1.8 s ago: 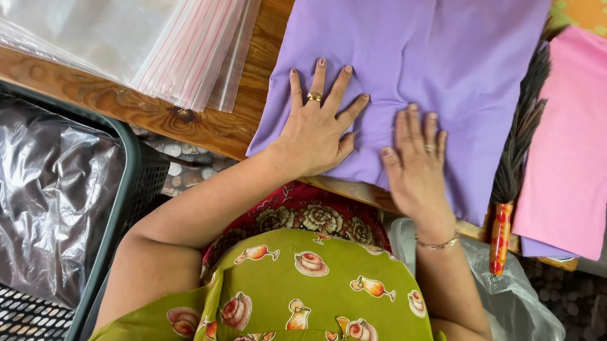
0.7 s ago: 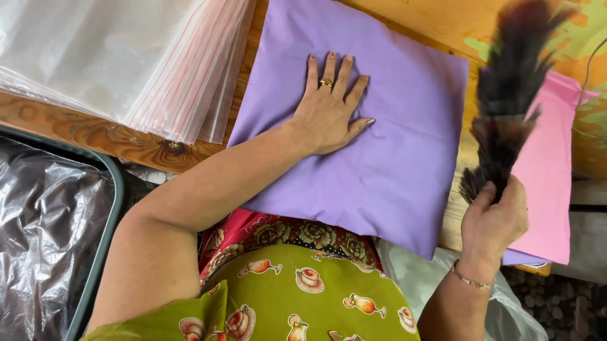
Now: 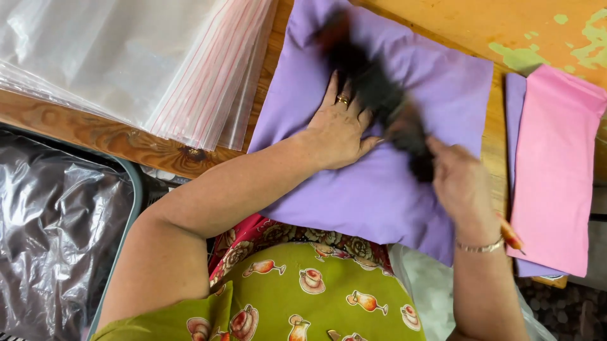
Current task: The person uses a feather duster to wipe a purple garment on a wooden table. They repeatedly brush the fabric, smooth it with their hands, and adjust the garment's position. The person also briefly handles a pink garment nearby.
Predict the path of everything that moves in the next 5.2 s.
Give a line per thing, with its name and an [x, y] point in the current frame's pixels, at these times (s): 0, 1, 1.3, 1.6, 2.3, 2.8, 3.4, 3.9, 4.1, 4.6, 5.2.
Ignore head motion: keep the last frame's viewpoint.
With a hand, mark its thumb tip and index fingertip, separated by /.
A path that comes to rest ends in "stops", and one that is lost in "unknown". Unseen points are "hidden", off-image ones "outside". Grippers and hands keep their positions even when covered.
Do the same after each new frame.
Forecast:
black feather duster with orange handle: [406, 128] [398, 120] [389, 164] [511, 173] [376, 185] [421, 176] [441, 165] [418, 136] [502, 162] [495, 170] [494, 142]
left hand: [381, 141]/[372, 108] [382, 142]/[376, 108] [383, 141]/[387, 111] [391, 133]/[384, 78] [381, 129]/[366, 51] [386, 123]/[372, 52] [393, 124]/[380, 61] [382, 128]/[371, 82] [384, 128]/[372, 81] [383, 124]/[370, 77] [353, 91]/[376, 87]
right hand: [439, 156]/[426, 139] [427, 151]/[417, 130] [419, 206]/[413, 179] [515, 218]/[520, 191] [403, 229]/[396, 199] [442, 233]/[439, 203] [460, 207]/[456, 179] [440, 176]/[435, 149] [508, 188]/[506, 165] [494, 211]/[505, 177] [477, 180]/[482, 180]

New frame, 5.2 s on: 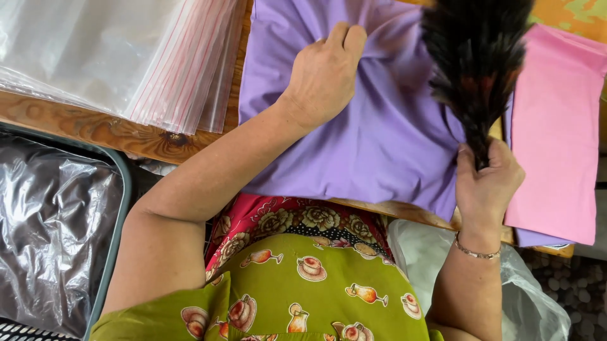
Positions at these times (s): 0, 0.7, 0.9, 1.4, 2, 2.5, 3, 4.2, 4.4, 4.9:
purple fabric cushion: [356, 102] [387, 73] [376, 77] [350, 81] [333, 96] [332, 100] [388, 116] [352, 90] [355, 93] [358, 99]
black feather duster with orange handle: [479, 104] [391, 145] [504, 147] [486, 134] [476, 108] [421, 112] [502, 66] [495, 144] [420, 116] [484, 116]
left hand: [327, 63]/[349, 55] [372, 118]/[355, 57] [372, 123]/[359, 72] [330, 120]/[327, 123] [355, 97]/[336, 46] [308, 87]/[322, 76] [388, 154]/[390, 128] [314, 71]/[297, 16] [375, 128]/[362, 70] [373, 157]/[376, 97]
right hand: [466, 147]/[471, 146] [424, 191]/[413, 162] [511, 181]/[510, 161] [494, 170]/[497, 146] [489, 143]/[490, 120] [437, 145]/[450, 129] [511, 80]/[520, 45] [501, 172]/[504, 146] [444, 167]/[437, 134] [489, 157]/[496, 127]

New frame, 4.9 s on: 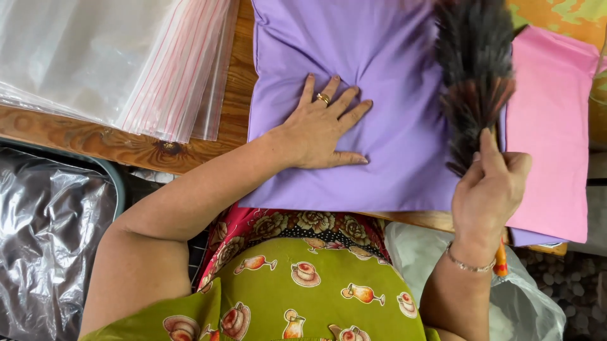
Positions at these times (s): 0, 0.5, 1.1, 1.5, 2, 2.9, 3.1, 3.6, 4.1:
purple fabric cushion: [353, 104] [370, 130] [350, 98] [363, 97] [361, 98] [355, 89] [355, 90] [360, 98] [358, 102]
black feather duster with orange handle: [477, 118] [506, 147] [470, 130] [412, 136] [353, 153] [447, 95] [470, 91] [493, 117] [489, 125]
left hand: [369, 162]/[370, 101] [366, 181]/[373, 121] [360, 126]/[351, 73] [361, 125]/[350, 75] [357, 128]/[354, 74] [360, 127]/[355, 74] [359, 132]/[357, 78] [351, 137]/[354, 91] [376, 104]/[374, 62]
right hand: [484, 159]/[490, 130] [515, 173]/[515, 148] [479, 171]/[484, 144] [437, 175]/[431, 153] [405, 187]/[384, 161] [467, 122]/[466, 100] [481, 128]/[485, 101] [494, 145]/[497, 128] [414, 109]/[445, 83]

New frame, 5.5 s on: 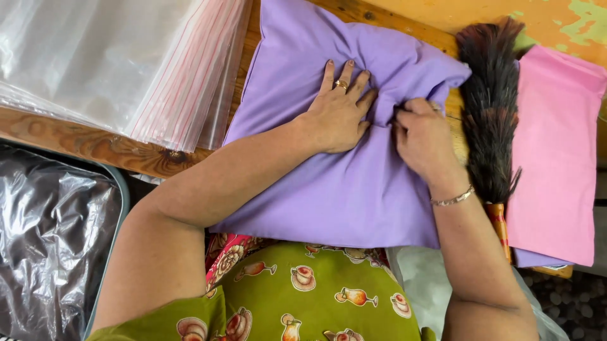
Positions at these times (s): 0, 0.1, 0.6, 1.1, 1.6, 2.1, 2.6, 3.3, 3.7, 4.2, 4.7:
purple fabric cushion: [340, 131] [341, 128] [341, 126] [341, 128] [341, 126] [347, 117] [344, 121] [332, 123] [334, 125] [341, 125] [341, 120]
left hand: [371, 124]/[374, 90] [373, 122]/[376, 89] [380, 110]/[389, 72] [368, 126]/[383, 65] [383, 124]/[386, 73] [385, 75]/[385, 67] [391, 92]/[389, 72] [383, 127]/[379, 119] [384, 111]/[390, 67] [383, 108]/[392, 70] [385, 74]/[385, 37]
right hand: [397, 125]/[397, 125] [405, 112]/[404, 103] [384, 110]/[382, 103] [380, 110]/[373, 101] [415, 101]/[407, 93] [356, 147]/[361, 134] [371, 138]/[367, 133] [392, 128]/[387, 118] [407, 126]/[409, 135] [438, 121]/[435, 119] [392, 118]/[400, 103]

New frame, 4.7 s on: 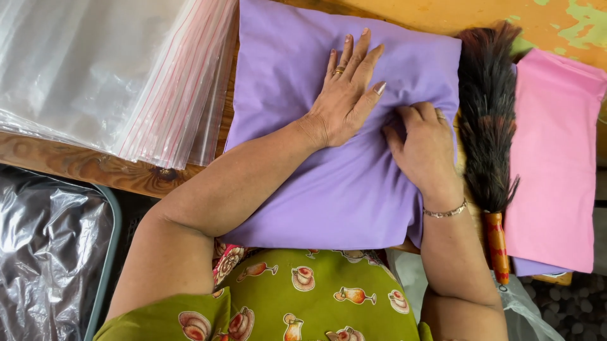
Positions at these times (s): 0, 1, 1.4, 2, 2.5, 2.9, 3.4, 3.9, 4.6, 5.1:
purple fabric cushion: [337, 131] [342, 128] [346, 125] [348, 138] [346, 137] [344, 137] [331, 149] [328, 145] stops
left hand: [381, 85]/[380, 46] [375, 81]/[368, 55] [371, 117]/[359, 93] [377, 140]/[381, 101] [378, 144]/[383, 99] [371, 147]/[380, 106] [355, 159]/[351, 110] [382, 109]/[390, 77] stops
right hand: [389, 128]/[397, 112] [315, 171]/[325, 124] [341, 197]/[341, 172] [417, 148]/[426, 129] [436, 123]/[435, 107] [414, 110]/[415, 93] [460, 100]/[445, 93] [422, 91]/[418, 83] [417, 95]/[417, 95] [410, 102]/[413, 87]

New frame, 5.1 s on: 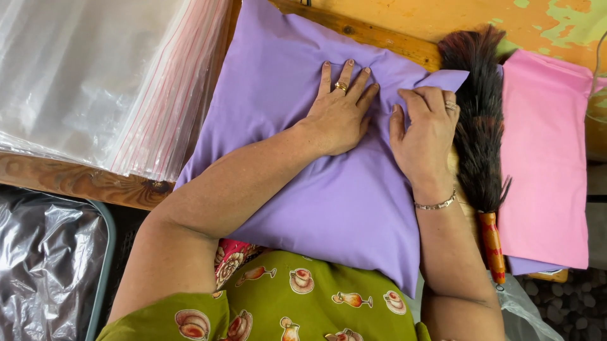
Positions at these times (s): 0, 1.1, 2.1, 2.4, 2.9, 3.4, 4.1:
right hand: [397, 107]/[399, 92] [390, 106]/[386, 95] [383, 118]/[377, 117] [394, 109]/[389, 101] [384, 135]/[396, 146] [393, 126]/[390, 106] [392, 134]/[390, 119]

